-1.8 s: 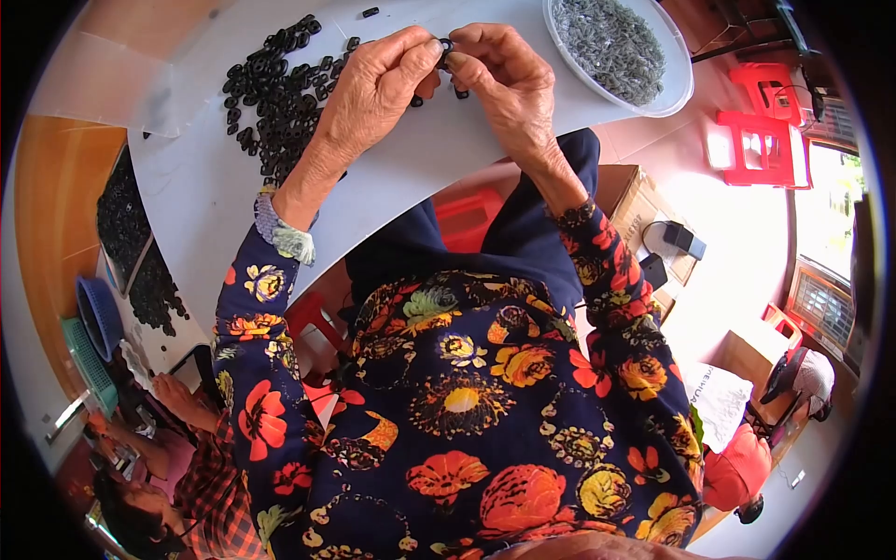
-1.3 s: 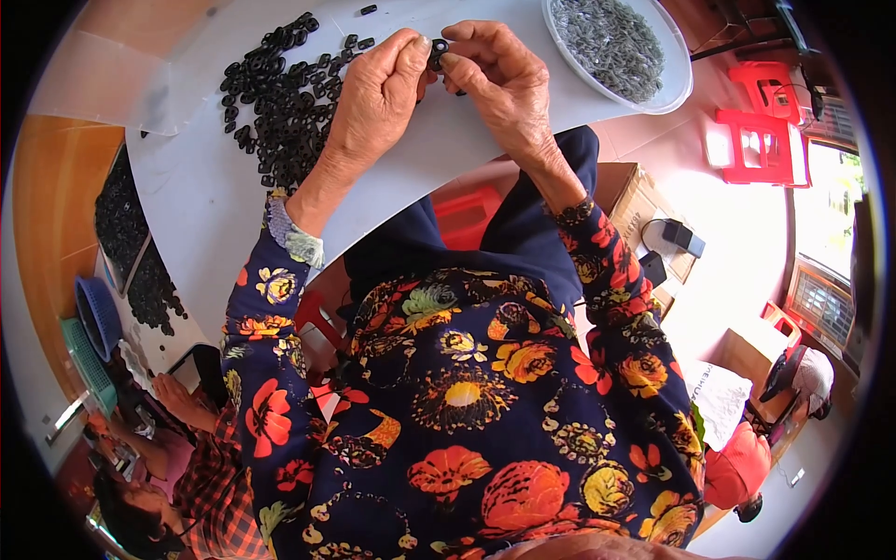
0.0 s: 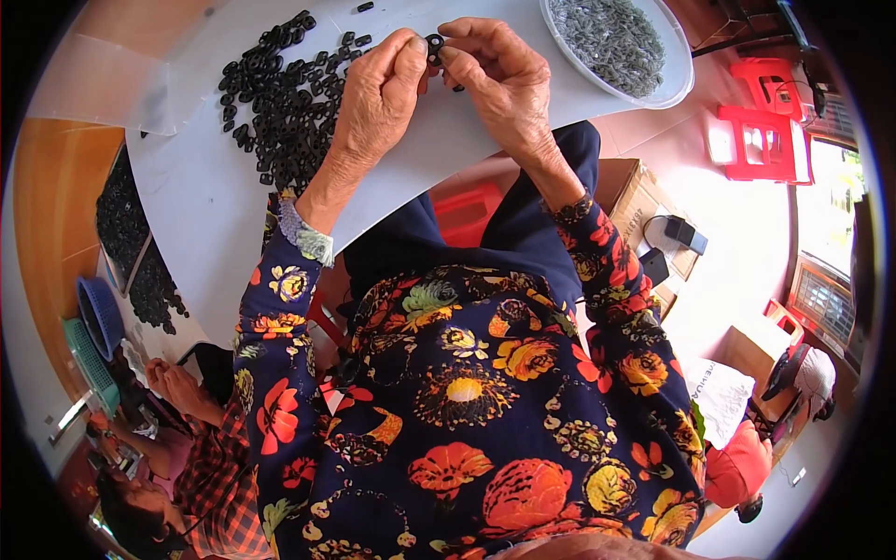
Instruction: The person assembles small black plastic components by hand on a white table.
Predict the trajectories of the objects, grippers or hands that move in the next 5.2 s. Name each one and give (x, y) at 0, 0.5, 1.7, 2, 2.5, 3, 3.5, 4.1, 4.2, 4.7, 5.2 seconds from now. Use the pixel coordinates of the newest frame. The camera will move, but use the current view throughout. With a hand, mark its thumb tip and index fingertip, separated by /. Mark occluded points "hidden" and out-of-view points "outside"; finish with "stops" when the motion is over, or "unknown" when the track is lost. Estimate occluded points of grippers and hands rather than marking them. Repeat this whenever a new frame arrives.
black oval plastic cover: (434, 45) (435, 44) (435, 45) (427, 48) (429, 58) (432, 64) (439, 65) (433, 52) (436, 51) (405, 34) (414, 36)
left hand: (423, 41)/(424, 60) (426, 44)/(424, 66) (426, 47)/(427, 67) (413, 49)/(415, 68) (416, 50)/(418, 68) (420, 56)/(411, 74) (427, 59)/(422, 72) (420, 53)/(415, 71) (426, 57)/(422, 71) (404, 45)/(409, 65) (409, 46)/(415, 62)
right hand: (451, 57)/(446, 31) (452, 56)/(446, 33) (454, 54)/(446, 33) (441, 62)/(436, 37) (430, 82)/(428, 40) (429, 86)/(433, 53) (434, 84)/(439, 57) (434, 70)/(436, 41) (442, 63)/(439, 37) (446, 66)/(445, 48) (441, 67)/(433, 46)

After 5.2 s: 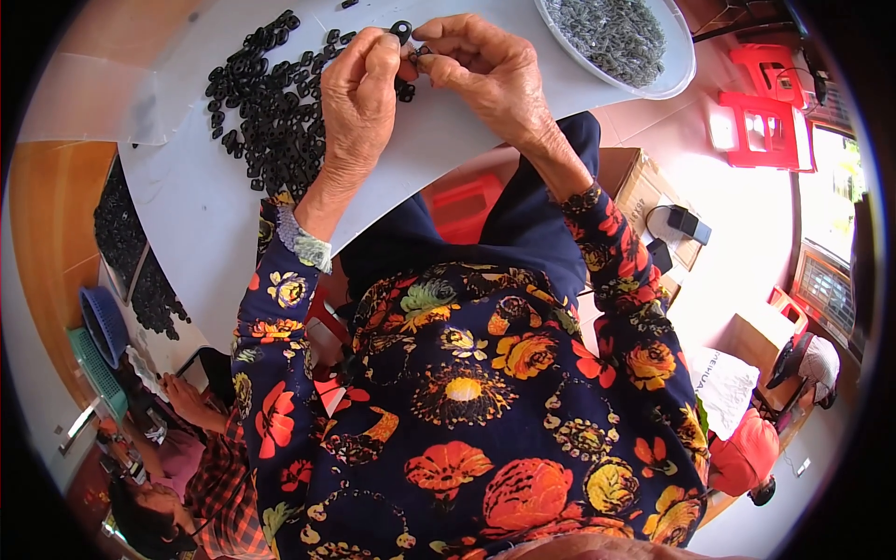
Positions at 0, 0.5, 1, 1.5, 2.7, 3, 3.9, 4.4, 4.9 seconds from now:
black oval plastic cover: (400, 31) (402, 32) (378, 23) (395, 31) hidden hidden (417, 37) (428, 44) (429, 47)
small black plastic frame: (417, 59) (423, 54) hidden hidden (449, 136) (455, 131) (446, 79) (442, 70) (441, 71)
left hand: (395, 41)/(403, 58) (395, 40)/(404, 61) (372, 33)/(388, 51) (385, 34)/(398, 51) (394, 37)/(402, 54) (396, 39)/(403, 56) (405, 42)/(422, 67) (417, 46)/(426, 72) (422, 55)/(418, 64)
right hand: (430, 61)/(421, 40) (435, 49)/(429, 44) (445, 42)/(443, 37) (444, 130)/(440, 112) (453, 142)/(443, 128) (461, 139)/(456, 119) (458, 75)/(451, 58) (455, 60)/(451, 44) (454, 65)/(453, 47)

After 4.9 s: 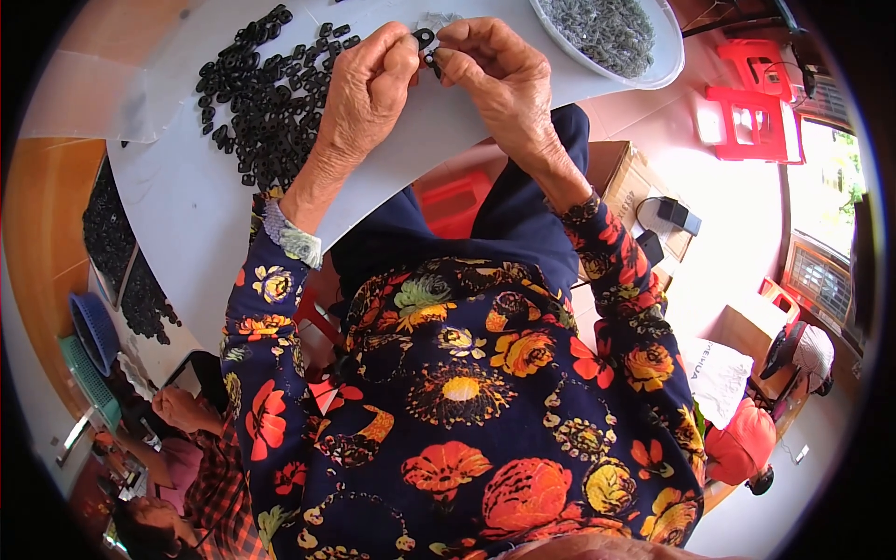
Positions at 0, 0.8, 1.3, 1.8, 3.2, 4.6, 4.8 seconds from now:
black oval plastic cover: (421, 38) (429, 49) (432, 60) (434, 60) hidden hidden hidden
small black plastic frame: hidden hidden hidden hidden hidden (352, 26) (357, 47)
right hand: (447, 56)/(446, 39) (431, 69)/(434, 34) (429, 82)/(434, 47) (432, 79)/(434, 49) (448, 54)/(447, 36) (370, 14)/(348, 6) (378, 44)/(358, 29)

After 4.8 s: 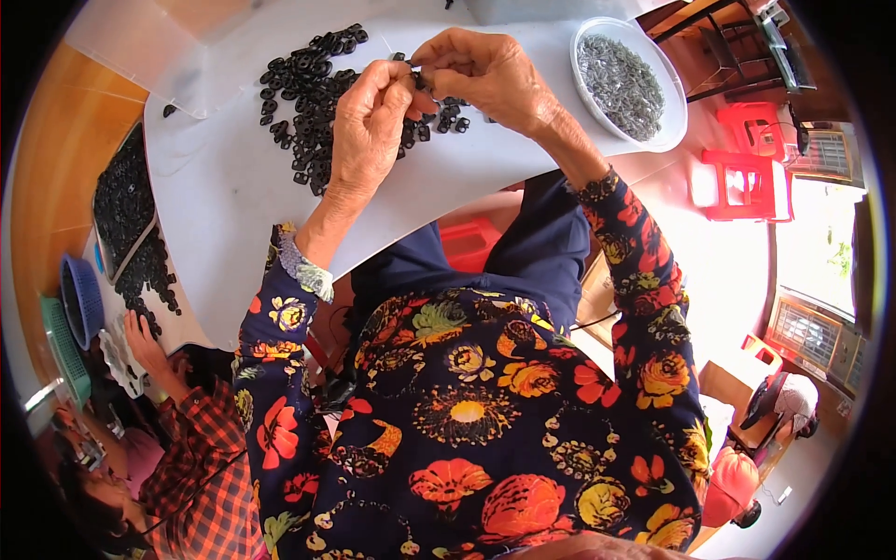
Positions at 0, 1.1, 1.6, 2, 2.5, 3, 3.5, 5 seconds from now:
small black plastic frame: (419, 80) (449, 108) (453, 116) (448, 111) (450, 108) (458, 118) (458, 116) (454, 112)
left hand: (412, 76)/(421, 83) (436, 106)/(447, 108) (447, 114)/(456, 117) (438, 112)/(448, 110) (434, 108)/(444, 108) (447, 120)/(457, 119) stops
right hand: (438, 81)/(421, 63) (469, 90)/(467, 88) (480, 60)/(489, 64) (477, 57)/(479, 57) (476, 123)/(468, 114) (474, 113)/(470, 99) (474, 107)/(477, 90) (465, 109)/(460, 102)

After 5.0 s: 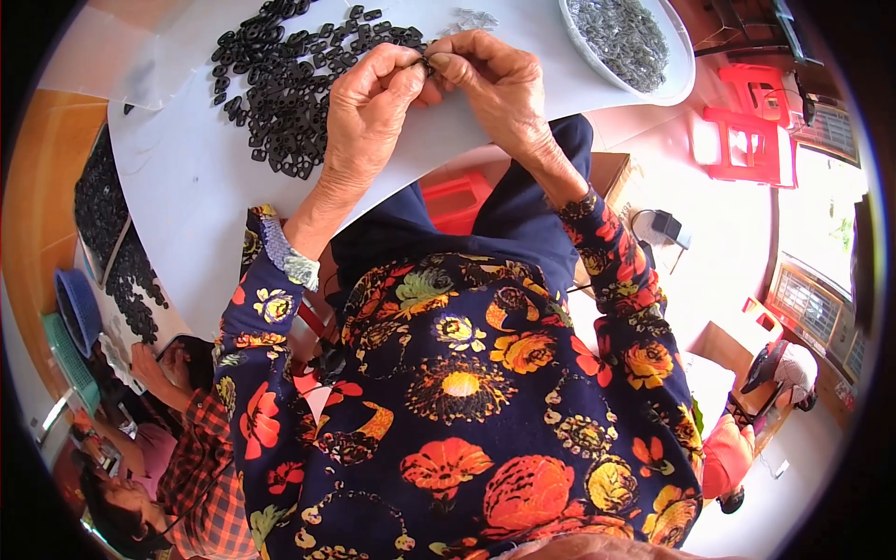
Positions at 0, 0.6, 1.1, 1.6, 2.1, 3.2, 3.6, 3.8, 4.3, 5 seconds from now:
black oval plastic cover: hidden hidden hidden hidden hidden (419, 40) (430, 38) (431, 39) (424, 44) (430, 63)
left hand: (420, 72)/(429, 70) (416, 71)/(426, 68) (414, 72)/(429, 65) (410, 63)/(424, 63) (296, 37)/(290, 33) (408, 29)/(409, 45) (422, 23)/(415, 45) (427, 29)/(418, 51) (416, 31)/(410, 54) (420, 50)/(415, 61)
right hand: (439, 59)/(433, 52) (438, 53)/(431, 50) (429, 54)/(431, 59) (427, 55)/(427, 59) (427, 65)/(425, 64) (437, 55)/(435, 32) (444, 53)/(440, 27) (440, 56)/(436, 30) (423, 67)/(425, 35) (418, 80)/(433, 56)

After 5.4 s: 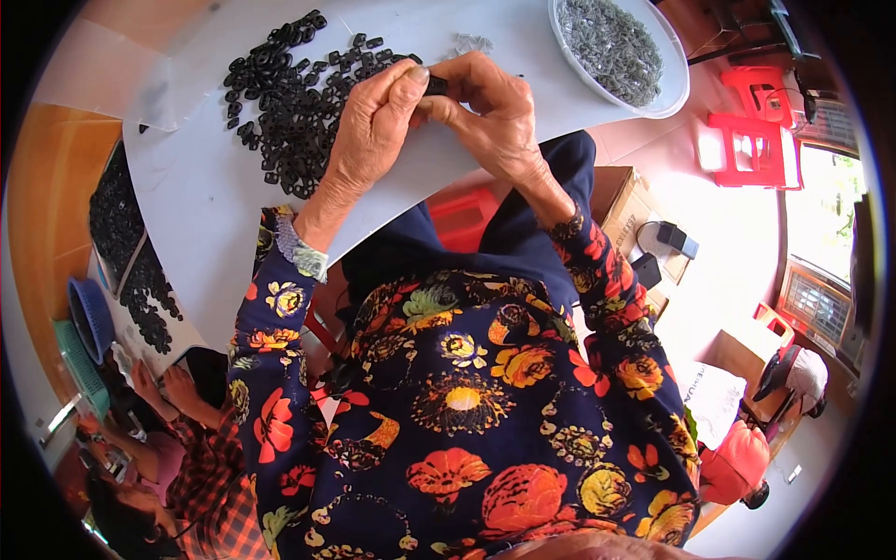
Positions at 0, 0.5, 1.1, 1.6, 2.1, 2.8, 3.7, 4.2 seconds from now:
small black plastic frame: hidden hidden hidden hidden hidden (377, 39) (444, 97) (470, 130)
left hand: (425, 68)/(418, 96) (433, 98)/(431, 129) (475, 104)/(471, 136) (479, 112)/(471, 130) (473, 100)/(460, 132) (440, 87)/(448, 108) (430, 88)/(441, 100) (465, 134)/(469, 134)

